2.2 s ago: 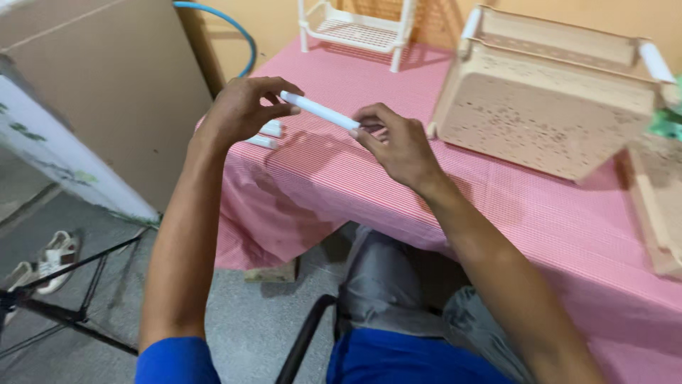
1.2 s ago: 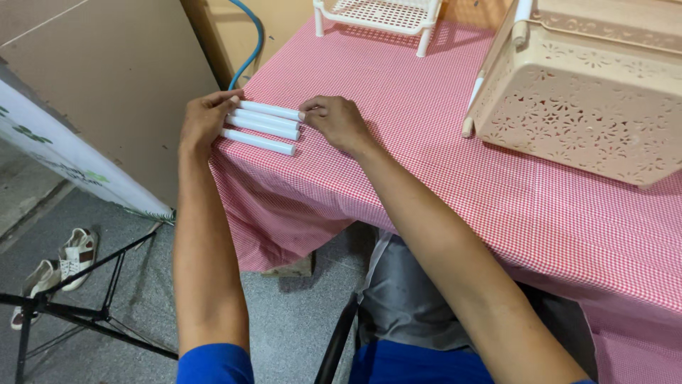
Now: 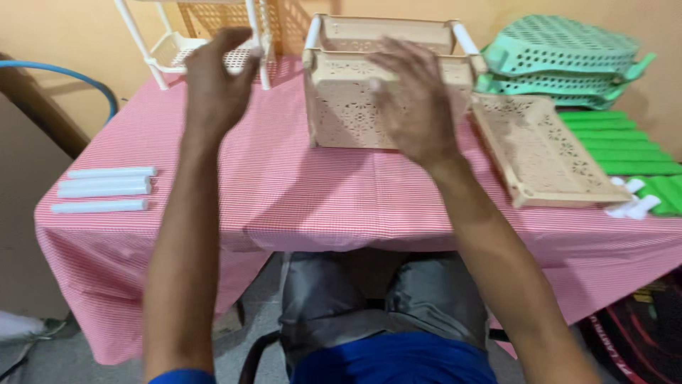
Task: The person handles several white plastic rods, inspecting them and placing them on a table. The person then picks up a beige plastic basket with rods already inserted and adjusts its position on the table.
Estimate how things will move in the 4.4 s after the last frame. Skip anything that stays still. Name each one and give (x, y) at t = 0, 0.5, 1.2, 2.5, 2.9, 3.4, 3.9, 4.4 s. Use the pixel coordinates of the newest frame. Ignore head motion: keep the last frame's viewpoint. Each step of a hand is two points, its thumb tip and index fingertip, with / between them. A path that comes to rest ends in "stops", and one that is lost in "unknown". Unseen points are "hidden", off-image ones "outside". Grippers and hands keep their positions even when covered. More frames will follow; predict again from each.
beige perforated basket: (375, 102) (394, 112) (395, 121) (399, 132) (399, 128) (400, 125) stops
beige basket with white rods: (382, 34) (390, 46) (391, 51) (396, 59) (394, 55) (390, 53) stops
left hand: (260, 53)/(247, 35) (323, 75)/(317, 81) (325, 75)/(321, 82) (305, 77)/(335, 87) (305, 72)/(326, 91) (304, 71)/(325, 101) (299, 86)/(326, 104) (306, 134)/(318, 144)
right hand: (370, 86)/(367, 60) (480, 74)/(474, 71) (485, 80)/(478, 80) (499, 82)/(483, 89) (501, 68)/(483, 75) (490, 65)/(473, 75) (507, 69)/(472, 80) (459, 136)/(455, 134)

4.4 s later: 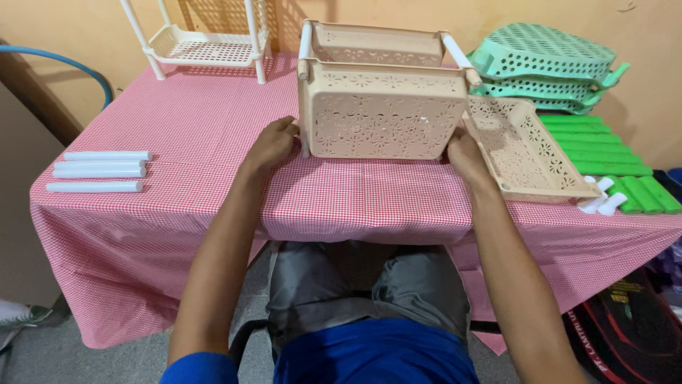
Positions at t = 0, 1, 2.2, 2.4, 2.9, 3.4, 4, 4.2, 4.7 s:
beige basket with white rods: (376, 45) (387, 48) (387, 56) (389, 59) (387, 60) (387, 64) (389, 70) (390, 69) (387, 63)
right hand: (443, 128)/(440, 127) (437, 146)/(442, 139) (447, 150)/(442, 141) (444, 151)/(440, 134) (437, 143)/(436, 137) (446, 148)/(444, 132) (444, 145)/(441, 131) (445, 149)/(442, 128) (434, 139)/(434, 125)

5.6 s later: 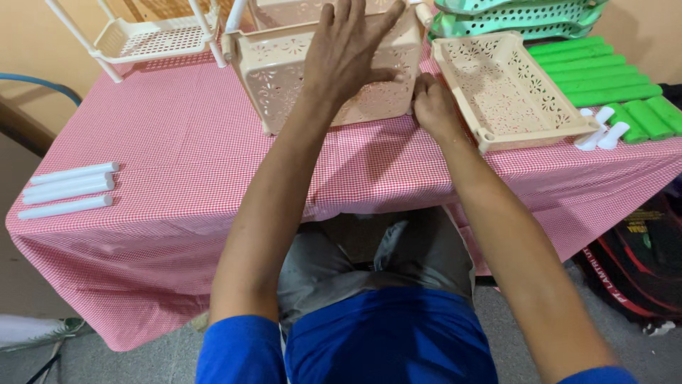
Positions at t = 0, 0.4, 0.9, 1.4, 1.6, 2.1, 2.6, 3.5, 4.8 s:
beige perforated basket: (328, 77) (325, 82) (324, 89) (319, 103) (321, 106) (328, 110) (333, 116) (360, 95) (365, 86)
beige basket with white rods: (304, 13) (279, 16) (278, 20) (304, 18) stops
left hand: (399, 82)/outside (400, 73)/outside (401, 83)/(401, 3) (403, 100)/(396, 18) (402, 104)/(395, 23) (386, 104)/(376, 38) (267, 124)/(190, 80) (250, 120)/(225, 74) (301, 188)/(235, 79)
right hand: (421, 81)/(414, 83) (419, 86)/(410, 92) (397, 82)/(389, 90) (441, 63)/(412, 62) (419, 103)/(413, 72) (394, 135)/(426, 80) (403, 139)/(437, 83) (444, 157)/(492, 57) (455, 135)/(493, 72)

